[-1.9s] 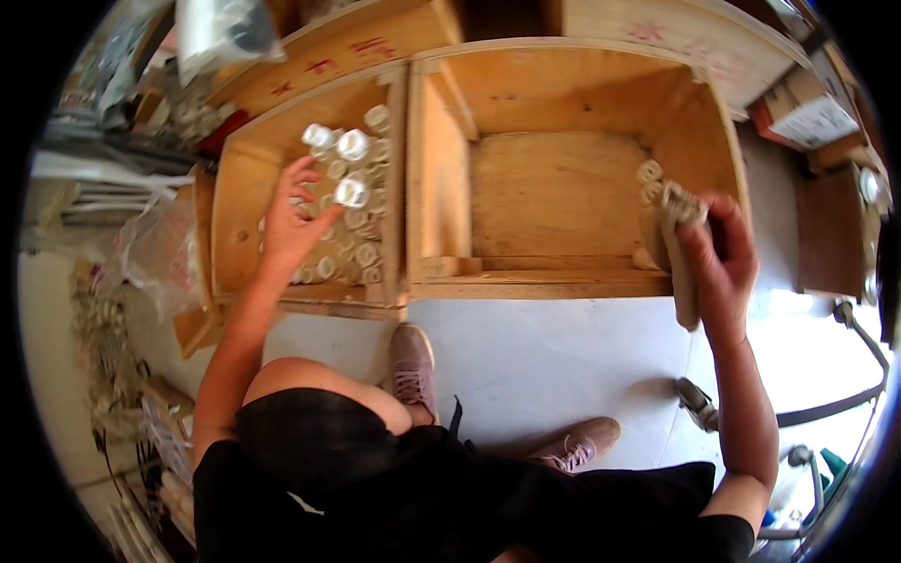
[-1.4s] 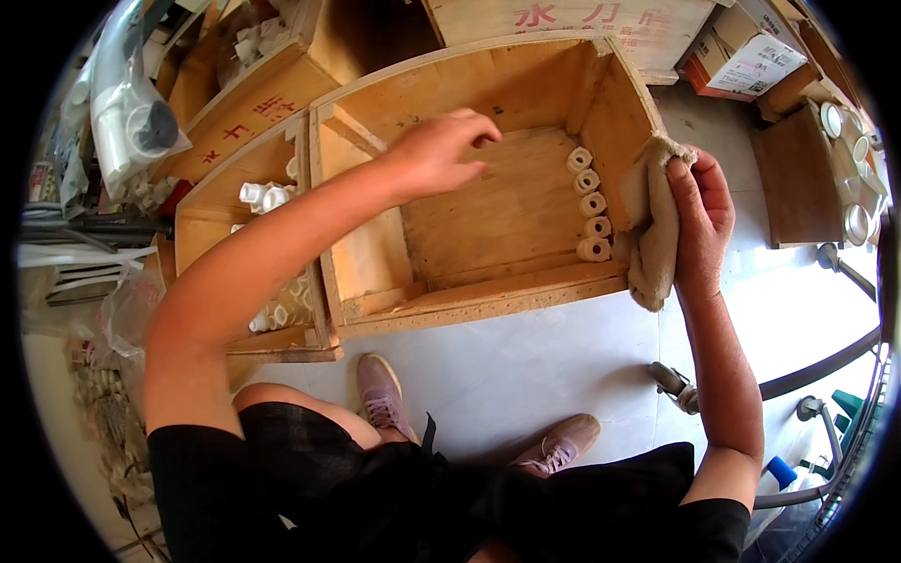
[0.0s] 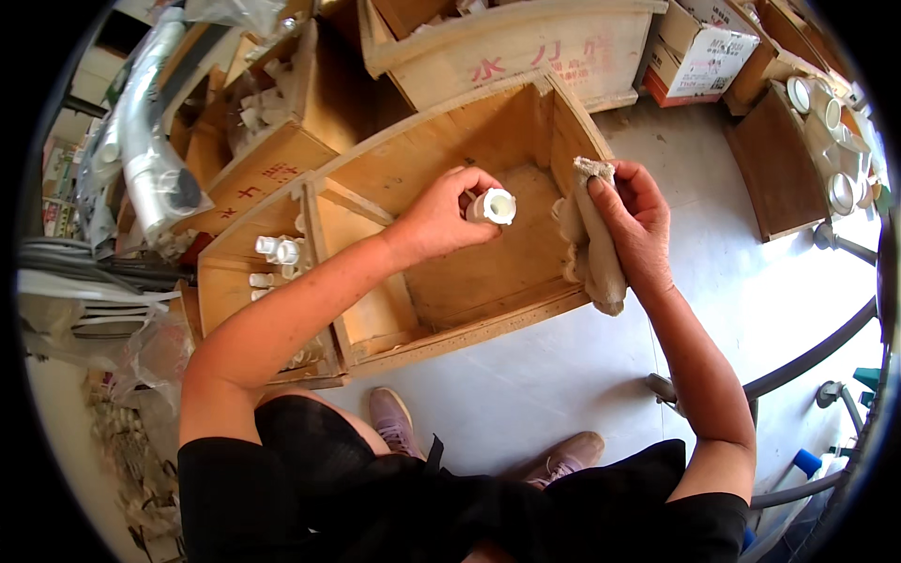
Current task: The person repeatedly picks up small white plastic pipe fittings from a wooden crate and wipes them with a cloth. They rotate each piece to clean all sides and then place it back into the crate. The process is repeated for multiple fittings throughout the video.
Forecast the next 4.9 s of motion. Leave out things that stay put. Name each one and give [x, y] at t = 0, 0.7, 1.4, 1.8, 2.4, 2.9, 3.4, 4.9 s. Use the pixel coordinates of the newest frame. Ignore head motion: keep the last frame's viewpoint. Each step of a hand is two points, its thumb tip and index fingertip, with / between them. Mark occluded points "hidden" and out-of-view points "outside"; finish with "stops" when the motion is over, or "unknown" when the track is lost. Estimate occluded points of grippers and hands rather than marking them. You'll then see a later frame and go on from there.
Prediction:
beige cloth: [597, 236] [520, 245] [517, 256] [505, 245] [535, 252] [528, 238] [539, 251] [533, 235]
white plastic pipe fitting: [493, 207] [443, 255] [432, 262] [436, 265] [427, 257] [425, 274] [420, 270] [427, 265]
left hand: [497, 230]/[500, 199] [453, 291]/[451, 236] [442, 296]/[439, 236] [448, 302]/[443, 240] [436, 299]/[432, 232] [444, 308]/[438, 250] [425, 304]/[419, 241] [422, 296]/[426, 227]
right hand: [593, 184]/[596, 170] [499, 236]/[508, 209] [505, 258]/[504, 227] [491, 247]/[490, 213] [510, 256]/[506, 221] [508, 243]/[501, 208] [516, 260]/[507, 229] [513, 249]/[512, 213]

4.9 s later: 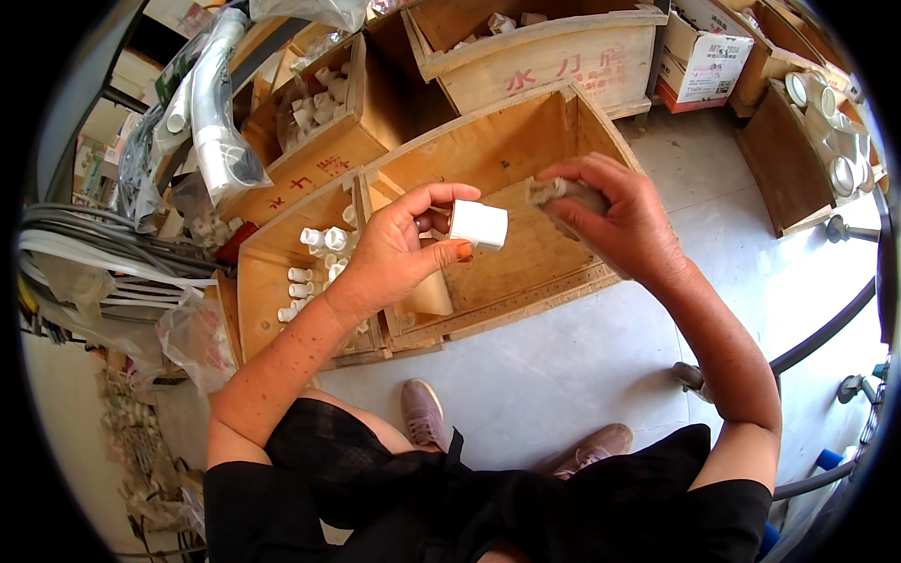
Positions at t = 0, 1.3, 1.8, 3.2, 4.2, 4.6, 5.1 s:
beige cloth: [566, 201] [492, 216] [490, 223] [499, 219] [500, 227] [482, 219] [511, 211]
white plastic pipe fitting: [479, 224] [461, 202] [465, 209] [461, 214] [464, 219] [460, 213] [472, 221]
left hand: [474, 250]/[477, 197] [466, 227]/[467, 186] [462, 217]/[469, 202] [460, 216]/[461, 201] [472, 230]/[467, 207] [455, 201]/[469, 192] [459, 218]/[476, 212]
right hand: [550, 213]/[548, 183] [515, 247]/[492, 218] [519, 248]/[498, 220] [530, 257]/[507, 221] [523, 240]/[501, 212] [525, 244]/[501, 215] [547, 248]/[522, 231]

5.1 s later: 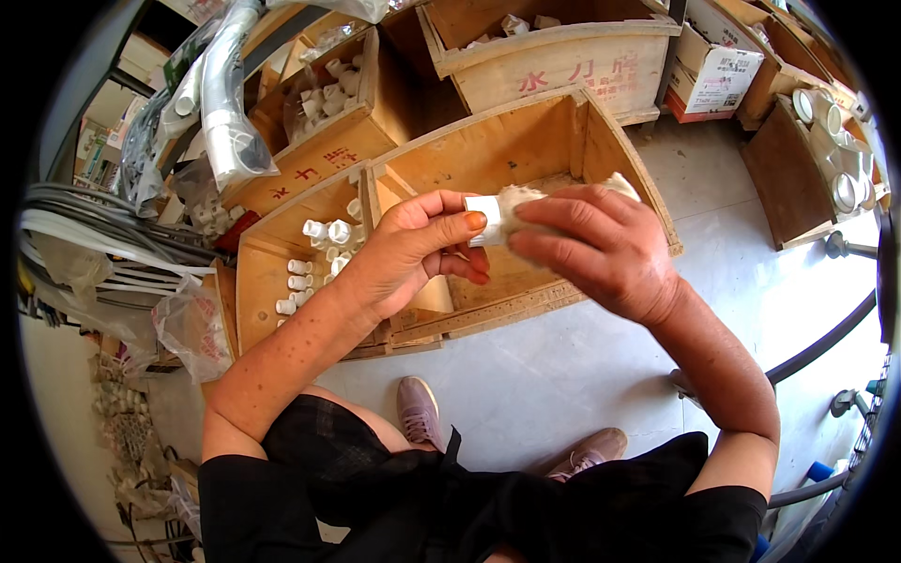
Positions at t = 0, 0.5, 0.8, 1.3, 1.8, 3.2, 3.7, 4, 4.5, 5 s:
beige cloth: [524, 211] [523, 211] [502, 218] [534, 197] [530, 193] [502, 198] [555, 188] [498, 210] [540, 192] [556, 187]
left hand: [472, 215]/[488, 210] [466, 203]/[484, 199] [474, 204]/[491, 193] [472, 206]/[483, 188] [461, 194]/[480, 191] [471, 208]/[489, 197] [465, 202]/[481, 195] [470, 207]/[489, 196] [469, 207]/[482, 194] [466, 194]/[486, 211]
right hand: [557, 250]/[535, 232] [554, 242]/[536, 223] [540, 250]/[516, 228] [560, 227]/[540, 199] [559, 229]/[538, 207] [544, 236]/[521, 208] [566, 214]/[556, 188] [529, 248]/[511, 224] [558, 219]/[545, 193] [571, 215]/[551, 190]

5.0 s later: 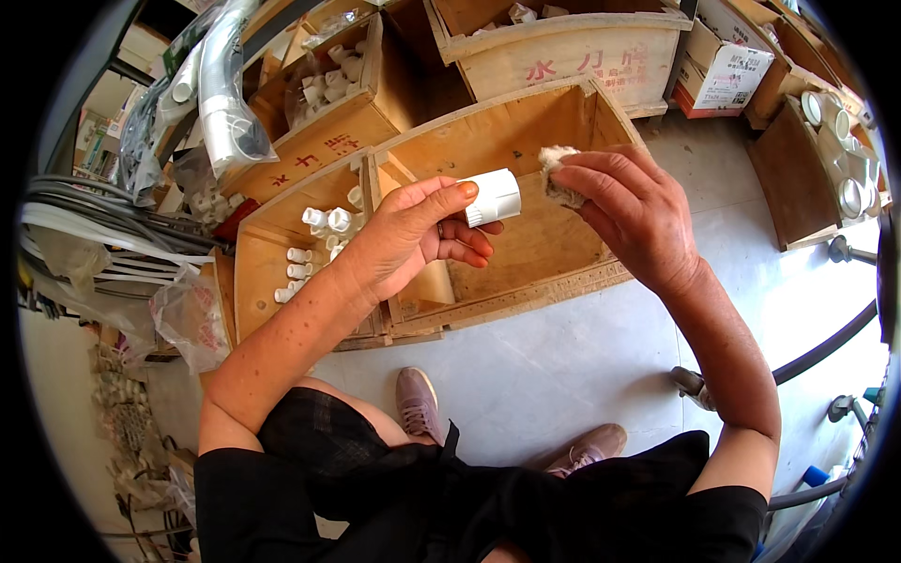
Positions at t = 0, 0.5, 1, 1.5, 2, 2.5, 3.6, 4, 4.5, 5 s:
beige cloth: [562, 177] [562, 175] [555, 189] [548, 230] [552, 223] [536, 232] [568, 249] [587, 248] stops
white plastic pipe fitting: [490, 197] [487, 192] [485, 191] [484, 196] [477, 193] [469, 189] [337, 199] [309, 276] [321, 268] [325, 252]
left hand: [469, 183]/[488, 201] [451, 176]/[492, 199] [463, 192]/[502, 200] [477, 207]/[489, 189] [467, 196]/[488, 181] [447, 178]/[483, 179] [335, 211]/[343, 182] [316, 280]/[310, 265] [333, 274]/[322, 261] [338, 261]/[325, 246]
right hand: [577, 206]/[557, 180] [566, 202]/[558, 163] [564, 208]/[557, 181] [532, 212]/[523, 174] [538, 193]/[540, 161] [517, 218]/[526, 184] [562, 211]/[562, 200] [580, 211]/[580, 198] [590, 211]/[591, 201] [593, 214]/[595, 203]

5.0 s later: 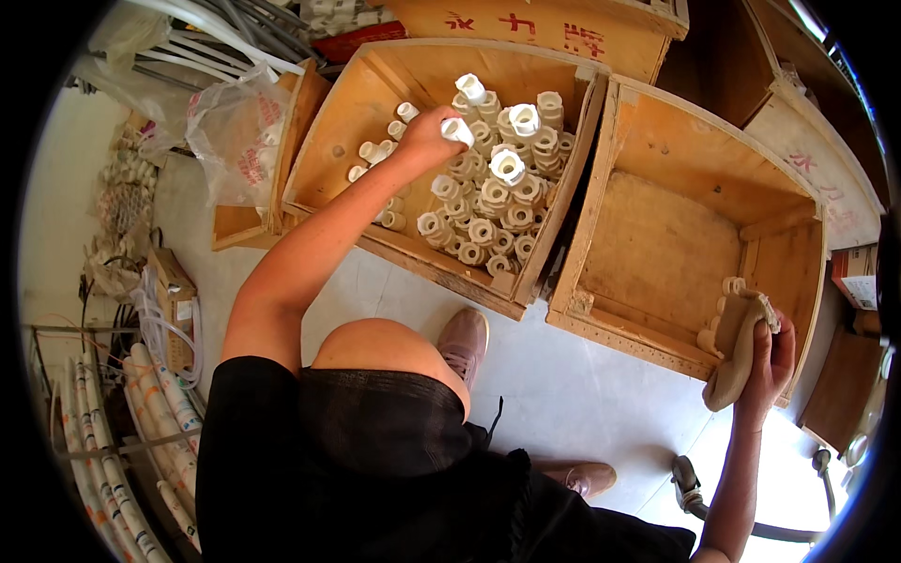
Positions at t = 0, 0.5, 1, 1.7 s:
beige cloth: [736, 349] [736, 349] [729, 347] [716, 334]
left hand: [466, 151]/[459, 124] [478, 141]/[473, 110] [441, 147]/[435, 97] [690, 229]/[710, 217]
right hand: [763, 326]/[765, 313] [762, 330]/[766, 315] [749, 326]/[756, 312] [708, 335]/[731, 316]

